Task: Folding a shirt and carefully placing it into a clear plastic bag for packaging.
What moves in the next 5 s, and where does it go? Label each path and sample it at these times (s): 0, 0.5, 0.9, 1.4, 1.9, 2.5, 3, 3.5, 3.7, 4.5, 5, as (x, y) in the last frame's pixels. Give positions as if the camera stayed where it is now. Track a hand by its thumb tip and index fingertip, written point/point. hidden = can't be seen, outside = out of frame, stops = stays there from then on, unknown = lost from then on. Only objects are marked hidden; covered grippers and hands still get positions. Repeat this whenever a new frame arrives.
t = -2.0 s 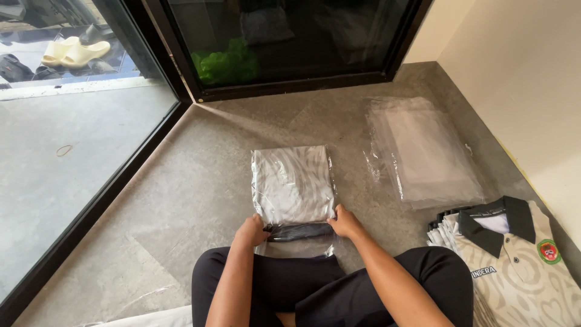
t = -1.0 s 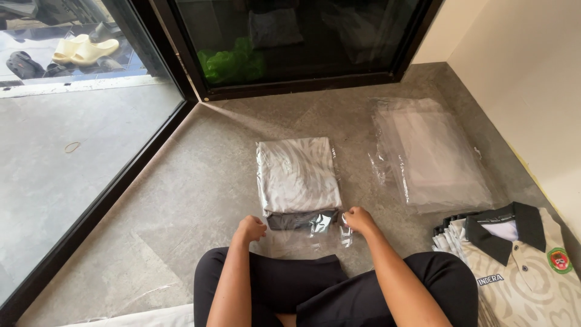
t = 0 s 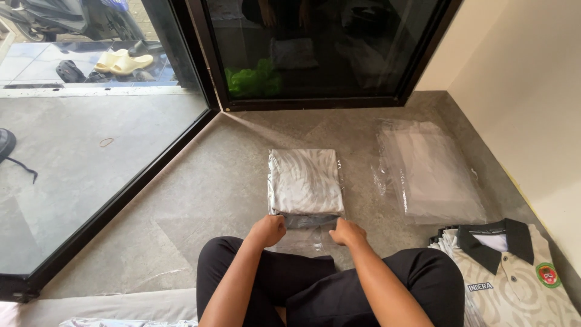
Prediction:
folded polo shirt in clear plastic bag: (305, 189) (302, 187) (300, 186) (299, 183) (297, 178) stops
left hand: (282, 230)/(279, 229) (272, 236)/(267, 232) (277, 230)/(280, 218) (276, 240)/(276, 224) (272, 244)/(275, 234) (276, 228)/(276, 224) (275, 222)/(275, 219) (278, 234)/(277, 219) (275, 231)/(275, 219) (267, 238)/(268, 219) (259, 220)/(262, 220)
right hand: (332, 232)/(342, 224) (327, 229)/(336, 221) (331, 218)/(335, 214) (317, 224)/(320, 218) (319, 233)/(320, 230) (315, 230)/(320, 224) (316, 239)/(318, 222) (321, 221)/(323, 226) (321, 218)/(321, 222) stops

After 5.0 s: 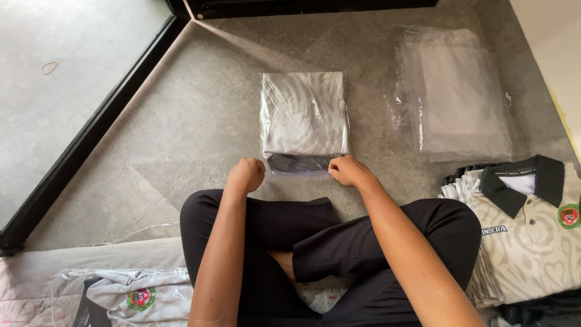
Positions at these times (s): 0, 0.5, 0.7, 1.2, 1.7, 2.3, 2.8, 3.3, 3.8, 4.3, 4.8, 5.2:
folded polo shirt in clear plastic bag: (304, 121) (303, 122) (304, 123) (303, 124) (304, 129) (305, 129) (307, 130) (308, 132) (307, 133) (307, 134) (308, 130) (307, 129)
left hand: (259, 174)/(263, 173) (262, 181)/(261, 170) (261, 174)/(263, 172) (261, 181)/(262, 176) (274, 179)/(270, 174) (270, 173)/(272, 172) (270, 172)/(272, 171) (272, 172)/(271, 171) (274, 171)/(270, 170) (272, 170)/(269, 170) (270, 167)/(268, 167) (267, 164)/(266, 166)
right hand: (331, 172)/(332, 175) (330, 172)/(331, 176) (330, 172)/(331, 176) (329, 174)/(330, 179) (329, 178)/(331, 182) (333, 190)/(332, 180) (350, 187)/(344, 177) (353, 188)/(349, 179) (356, 183)/(353, 178) (357, 181)/(357, 175) (360, 175)/(358, 176) (357, 164)/(354, 165)

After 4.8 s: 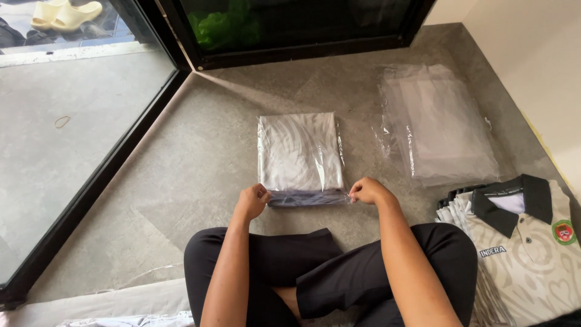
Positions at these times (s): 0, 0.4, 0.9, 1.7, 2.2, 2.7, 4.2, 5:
left hand: (267, 196)/(266, 196) (264, 193)/(263, 195) (264, 191)/(262, 194) (265, 199)/(261, 189) (259, 204)/(258, 198) (258, 196)/(258, 197) (259, 192)/(258, 195) (284, 201)/(284, 190)
right hand: (353, 197)/(352, 198) (350, 187)/(347, 188) (348, 178)/(346, 182) (349, 184)/(346, 187) (349, 185)/(346, 187) (350, 184)/(347, 186) (319, 198)/(321, 189) (330, 192)/(335, 183)

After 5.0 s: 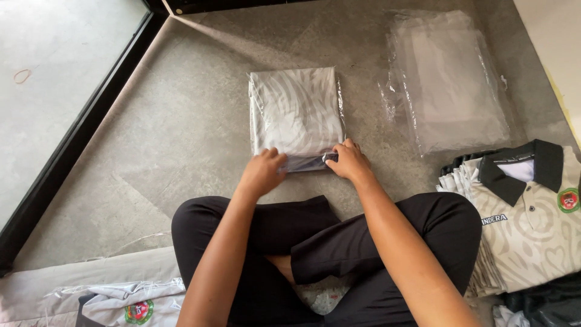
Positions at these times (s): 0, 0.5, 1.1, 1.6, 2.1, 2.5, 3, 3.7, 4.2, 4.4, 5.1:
folded polo shirt in clear plastic bag: (296, 119) (296, 118) (295, 115) (295, 112) (294, 113) (293, 115) (290, 116) (300, 128) (295, 128) (295, 130) (298, 150)
left hand: (280, 172)/(280, 161) (279, 177)/(277, 160) (279, 163)/(272, 156) (278, 162)/(263, 157) (267, 156)/(257, 149) (268, 153)/(252, 146) (260, 145)/(251, 146) (271, 155)/(262, 146) (261, 143)/(253, 148) (261, 142)/(250, 149) (258, 143)/(248, 154)
right hand: (329, 163)/(336, 153) (329, 172)/(337, 152) (333, 160)/(338, 150) (333, 153)/(340, 145) (334, 153)/(340, 148) (340, 156)/(342, 144) (338, 136)/(345, 136) (350, 126)/(354, 129) (338, 139)/(343, 128) (337, 146)/(341, 130) (346, 137)/(347, 128)

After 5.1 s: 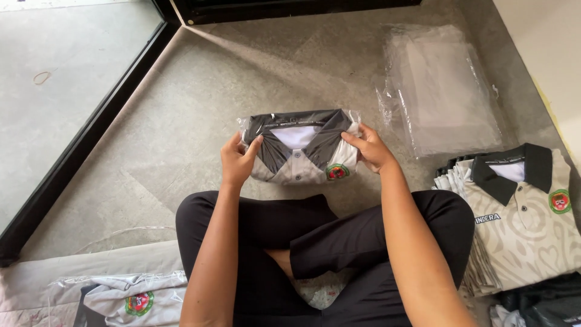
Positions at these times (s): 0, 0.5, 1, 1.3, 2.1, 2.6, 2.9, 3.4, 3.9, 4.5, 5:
folded polo shirt in clear plastic bag: (300, 146) (303, 153) (304, 154) (307, 159) (306, 153) (306, 153) (306, 153) (307, 154) (303, 152) (301, 146) (301, 148)
left hand: (263, 138)/(253, 148) (262, 123)/(258, 128) (264, 132)/(251, 131) (267, 167)/(260, 171) (304, 152)/(286, 130) (306, 153)/(288, 132) (305, 152)/(287, 132) (275, 128)/(258, 122) (265, 120)/(264, 125) (261, 110)/(244, 105) (260, 111)/(259, 109)
right hand: (344, 135)/(345, 128) (348, 125)/(347, 128) (346, 124)/(363, 119) (342, 155)/(355, 147) (310, 152)/(320, 131) (311, 154)/(320, 133) (310, 153)/(320, 134) (336, 132)/(346, 124) (337, 118)/(337, 123) (337, 112)/(343, 105) (338, 110)/(348, 95)

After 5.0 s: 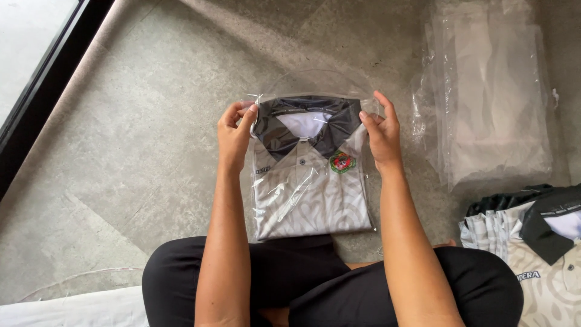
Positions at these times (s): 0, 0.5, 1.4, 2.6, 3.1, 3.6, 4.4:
left hand: (255, 107)/(253, 103) (247, 106)/(230, 85) (258, 113)/(236, 95) (238, 101)/(235, 85) (251, 98)/(248, 102) (266, 108)/(249, 109) (259, 111)/(246, 106)
right hand: (362, 113)/(377, 91) (368, 108)/(374, 91) (358, 111)/(373, 89) (363, 96)/(359, 83) (350, 105)/(355, 92) (339, 111)/(347, 93) (345, 111)/(349, 95)

